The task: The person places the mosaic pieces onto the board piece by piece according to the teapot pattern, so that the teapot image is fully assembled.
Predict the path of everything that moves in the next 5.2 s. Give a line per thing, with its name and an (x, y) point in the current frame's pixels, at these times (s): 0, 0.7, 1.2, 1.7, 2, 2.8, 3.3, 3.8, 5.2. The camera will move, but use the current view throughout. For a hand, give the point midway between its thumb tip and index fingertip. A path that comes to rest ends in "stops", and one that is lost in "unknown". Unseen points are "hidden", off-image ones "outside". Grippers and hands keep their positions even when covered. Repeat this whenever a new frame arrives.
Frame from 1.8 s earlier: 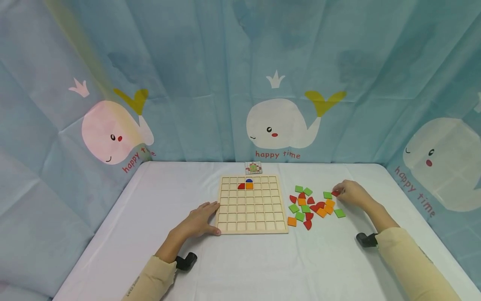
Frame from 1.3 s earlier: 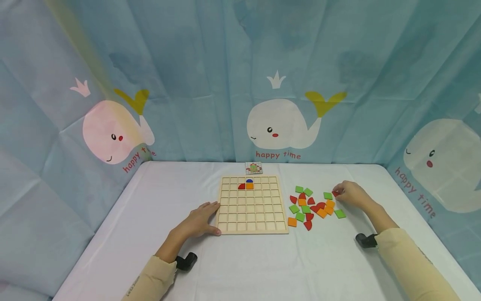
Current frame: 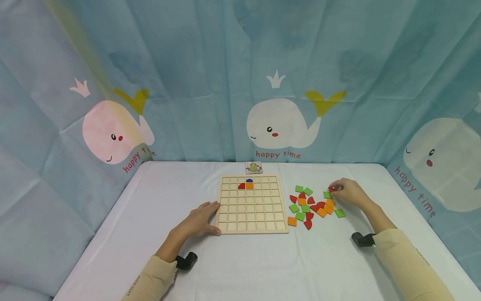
red quarter-circle mosaic piece: (332, 189) (316, 182) (302, 179) (286, 179) (276, 181) (259, 182) (258, 184) stops
right hand: (327, 193) (311, 184) (296, 182) (280, 182) (269, 183) (252, 187) (251, 186) (264, 177) (302, 190)

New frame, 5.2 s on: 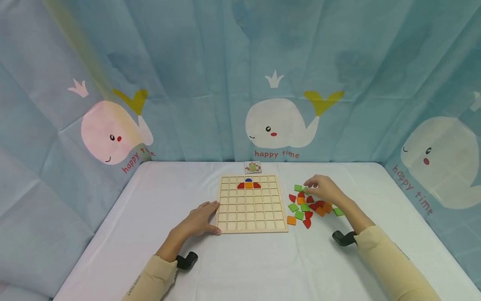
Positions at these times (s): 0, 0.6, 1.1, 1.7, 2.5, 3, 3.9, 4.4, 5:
green square mosaic piece: (307, 191) (306, 190) (307, 189) (304, 187) (292, 183) (283, 182) (267, 181) (257, 183) (246, 188)
right hand: (300, 190) (302, 191) (301, 192) (299, 189) (288, 185) (278, 183) (260, 183) (251, 185) (239, 190)

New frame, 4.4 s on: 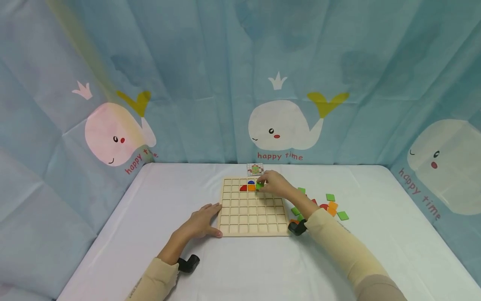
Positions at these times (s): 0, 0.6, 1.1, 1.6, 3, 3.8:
green square mosaic piece: (259, 186) (248, 190) (243, 193) stops
right hand: (253, 188) (241, 193) (237, 196) (236, 197) (275, 184) (293, 191)

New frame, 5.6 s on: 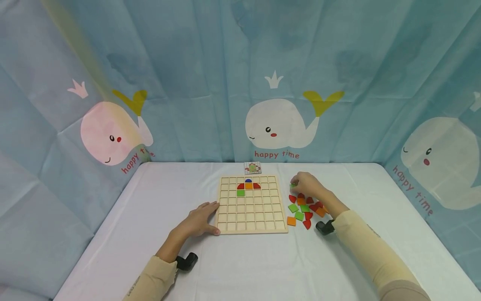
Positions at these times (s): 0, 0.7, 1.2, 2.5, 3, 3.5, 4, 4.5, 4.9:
green square mosaic piece: (293, 186) (285, 183) (278, 181) (255, 185) (251, 188) (249, 191) stops
right hand: (287, 188) (279, 185) (271, 184) (248, 188) (243, 193) (241, 195) (248, 192) (261, 187) (275, 186)

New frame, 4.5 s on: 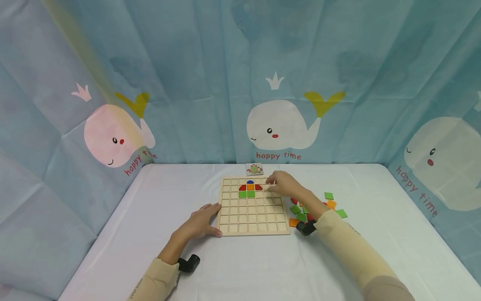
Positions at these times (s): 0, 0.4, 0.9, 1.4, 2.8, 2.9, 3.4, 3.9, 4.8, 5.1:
green square mosaic piece: (329, 196) (329, 196) hidden hidden (329, 194) (329, 194) (328, 193) (319, 191) (297, 183) (286, 183)
right hand: (262, 188) (276, 188) (294, 187) (310, 190) (323, 199) (323, 199) (322, 197) (313, 194) (289, 186) (280, 185)

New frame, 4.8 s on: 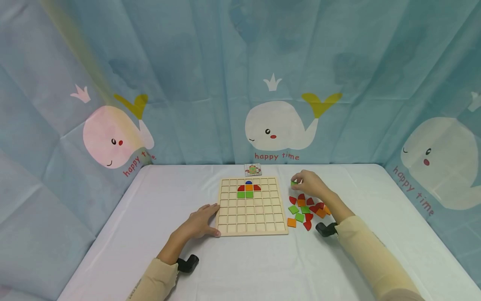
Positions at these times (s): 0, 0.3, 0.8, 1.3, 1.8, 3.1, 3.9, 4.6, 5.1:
green square mosaic piece: (295, 183) (285, 183) (272, 182) (264, 186) (258, 190) (257, 194) stops
right hand: (287, 186) (278, 185) (264, 187) (256, 192) (250, 195) (267, 190) (303, 196) (326, 204) (329, 204)

